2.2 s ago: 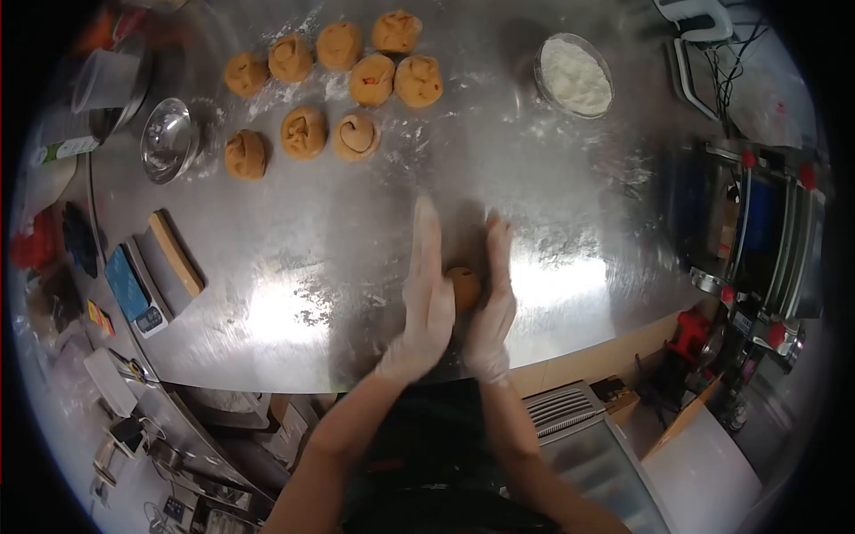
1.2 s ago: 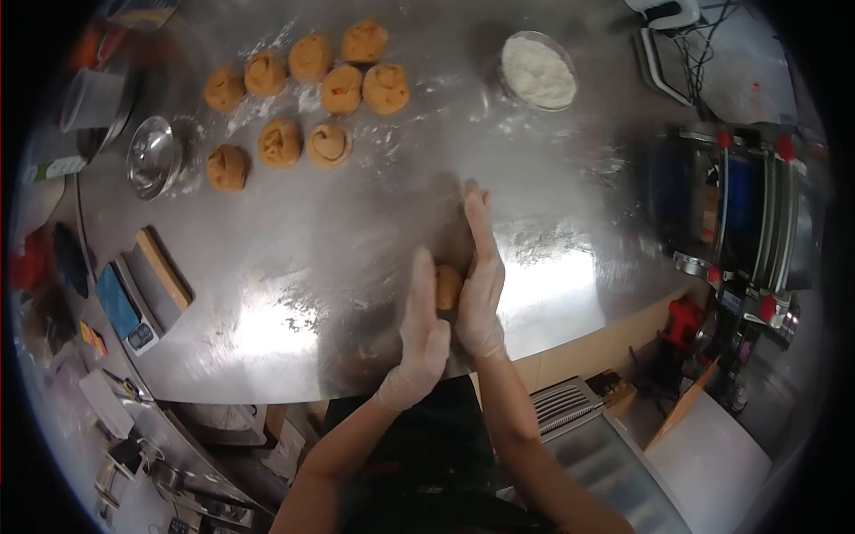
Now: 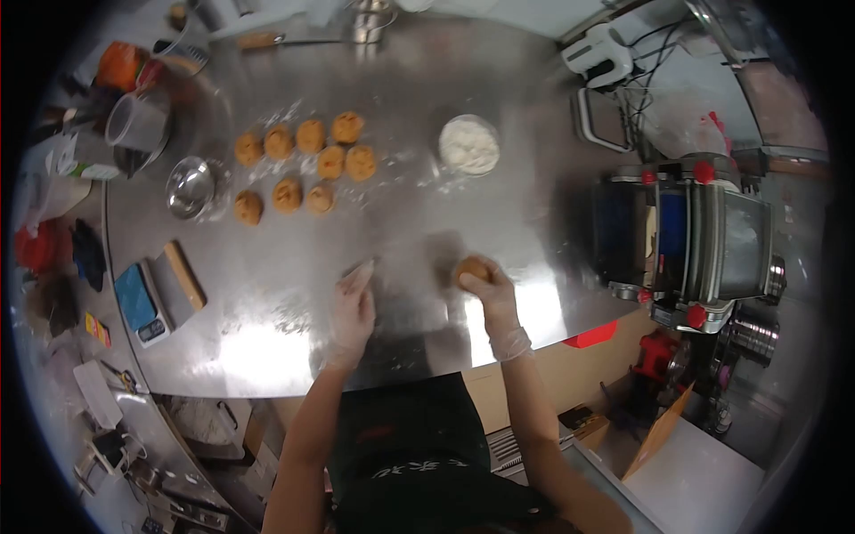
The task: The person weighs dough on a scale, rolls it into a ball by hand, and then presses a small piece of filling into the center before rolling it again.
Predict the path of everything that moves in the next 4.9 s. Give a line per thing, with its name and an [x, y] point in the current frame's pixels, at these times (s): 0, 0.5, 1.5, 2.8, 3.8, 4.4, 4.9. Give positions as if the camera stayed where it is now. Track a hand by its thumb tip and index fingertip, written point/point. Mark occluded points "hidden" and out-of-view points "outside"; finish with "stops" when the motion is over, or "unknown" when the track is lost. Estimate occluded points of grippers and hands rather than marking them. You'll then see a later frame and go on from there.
orange dough ball: [472, 272] [527, 191] stops
orange dough ball: [361, 163] [361, 163] [417, 235] [373, 308] [388, 312] [394, 314] [378, 311]
left hand: [365, 291]/[372, 265] [369, 287]/[378, 263] [362, 316]/[333, 276] [367, 319]/[366, 304] [380, 315]/[386, 306] [383, 312]/[394, 300] [371, 326]/[376, 305]
right hand: [461, 277]/[468, 257] [530, 203]/[554, 177] [417, 224]/[413, 211] [386, 270]/[390, 265] [389, 271]/[397, 272] [412, 287]/[405, 290] [398, 286]/[402, 277]

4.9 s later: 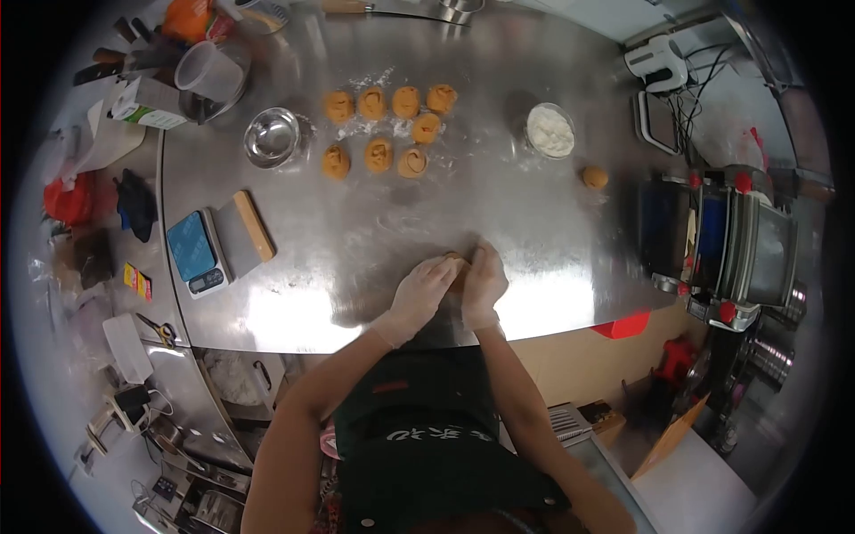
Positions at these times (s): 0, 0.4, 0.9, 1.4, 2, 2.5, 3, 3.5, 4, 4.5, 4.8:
orange dough ball: [457, 272] [447, 272] [450, 268] [459, 262] [465, 276] [468, 282] [470, 288] [459, 285] [447, 282] [445, 277] [453, 272]
left hand: [450, 286]/[458, 265] [457, 294]/[451, 266] [453, 275]/[454, 259] [452, 274]/[449, 262] [462, 293]/[469, 280] [465, 293]/[469, 284] [458, 288]/[476, 273] [450, 292]/[463, 272] [457, 298]/[450, 277] [455, 282]/[449, 266] [455, 280]/[454, 264]
right hand: [479, 250]/[482, 242] [456, 238]/[463, 233] [456, 239]/[462, 234] [473, 227]/[476, 227] [472, 256]/[478, 253] [489, 250]/[492, 249] [496, 265]/[481, 268] [475, 259]/[480, 252] [458, 245]/[464, 239] [443, 254]/[441, 243] [454, 244]/[451, 230]

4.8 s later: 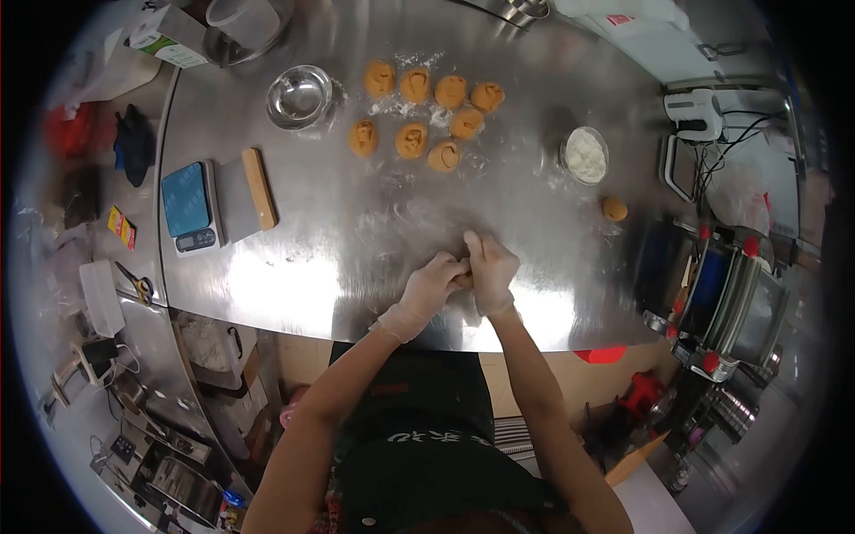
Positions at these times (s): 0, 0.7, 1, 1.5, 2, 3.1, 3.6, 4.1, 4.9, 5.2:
orange dough ball: [464, 276] [485, 279] [485, 285] [489, 294] [472, 265] [494, 305] [491, 317] [491, 316] [490, 315] [503, 333]
left hand: [464, 285]/[466, 269] [477, 281]/[483, 261] [482, 294]/[491, 260] [480, 305]/[498, 272] [463, 274]/[480, 248] [502, 303]/[490, 267] [521, 338]/[508, 274] [522, 328]/[523, 279] [494, 295]/[507, 276] [535, 377]/[553, 291]
right hand: [470, 248]/[471, 234] [505, 253]/[510, 251] [510, 265]/[511, 266] [514, 270]/[509, 272] [495, 237]/[493, 242] [497, 297]/[494, 272] [532, 310]/[496, 276] [522, 304]/[502, 268] [522, 297]/[494, 267] [509, 298]/[474, 277]

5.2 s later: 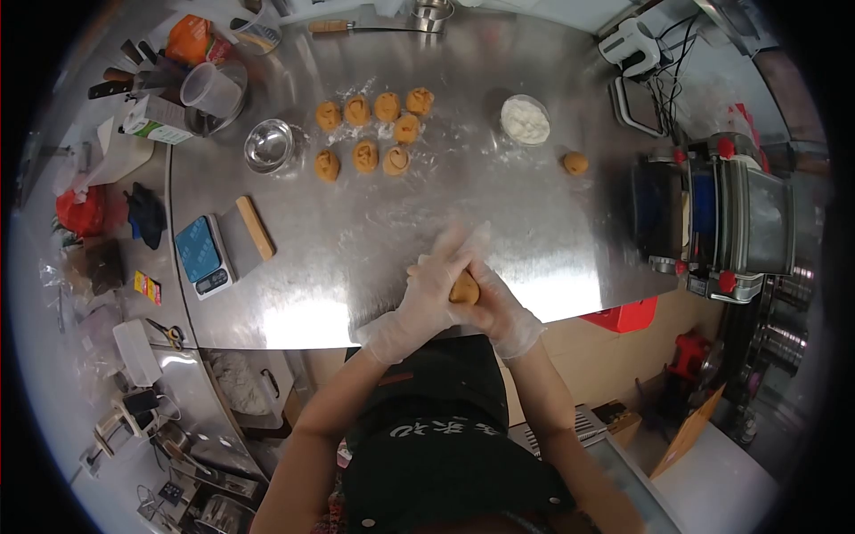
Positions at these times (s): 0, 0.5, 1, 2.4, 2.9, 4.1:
orange dough ball: [464, 288] [453, 282] [446, 287] [441, 290] hidden [421, 225]
left hand: [495, 318]/[493, 235] [492, 307]/[485, 238] [448, 268]/[461, 244] [437, 266]/[444, 234] [394, 253]/[373, 218] [416, 233]/[419, 200]
right hand: [466, 258]/[435, 250] [468, 253]/[430, 246] [465, 258]/[433, 242] [451, 257]/[428, 245] [417, 234]/[439, 209] [430, 223]/[439, 199]

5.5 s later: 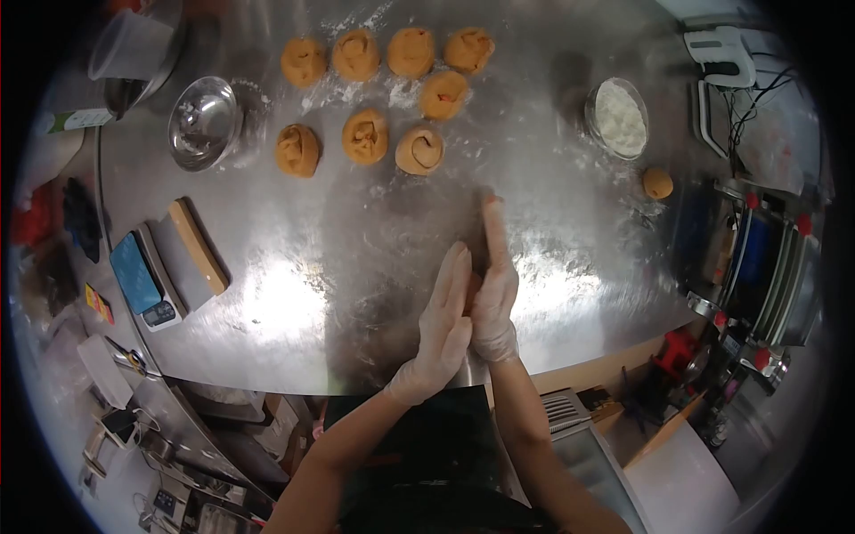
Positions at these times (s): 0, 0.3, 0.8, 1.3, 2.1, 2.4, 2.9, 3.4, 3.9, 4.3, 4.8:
orange dough ball: [473, 292] [473, 291] [472, 289] [475, 288] [478, 287] [522, 284] [651, 225] stops
flour-dusted orange dough piece: [419, 151] [419, 151] [419, 151] [419, 151] [419, 151] [419, 151] [419, 151] [415, 148] [540, 213] [463, 309] [444, 293]
left hand: [468, 311]/[464, 251] [476, 296]/[470, 234] [468, 294]/[450, 230] [482, 264]/[472, 206] [418, 285]/[419, 245] [419, 282]/[426, 245] [425, 274]/[434, 241] [406, 307]/[381, 269] [507, 332]/[503, 280] [410, 295]/[403, 260] [417, 305]/[419, 283]

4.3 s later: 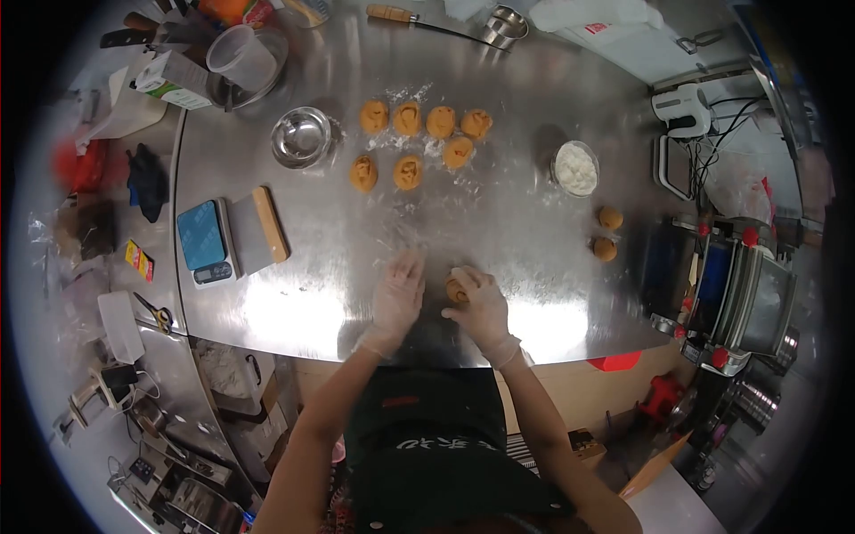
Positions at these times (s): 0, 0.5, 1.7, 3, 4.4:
left hand: [423, 280]/[422, 253] [427, 285]/[431, 269] [450, 300]/[458, 290] [453, 303]/[445, 277] [460, 285]/[460, 271]
right hand: [452, 291]/[458, 271] [462, 251]/[469, 247] [479, 253]/[480, 250] [440, 250]/[448, 249] [481, 251]/[483, 259]

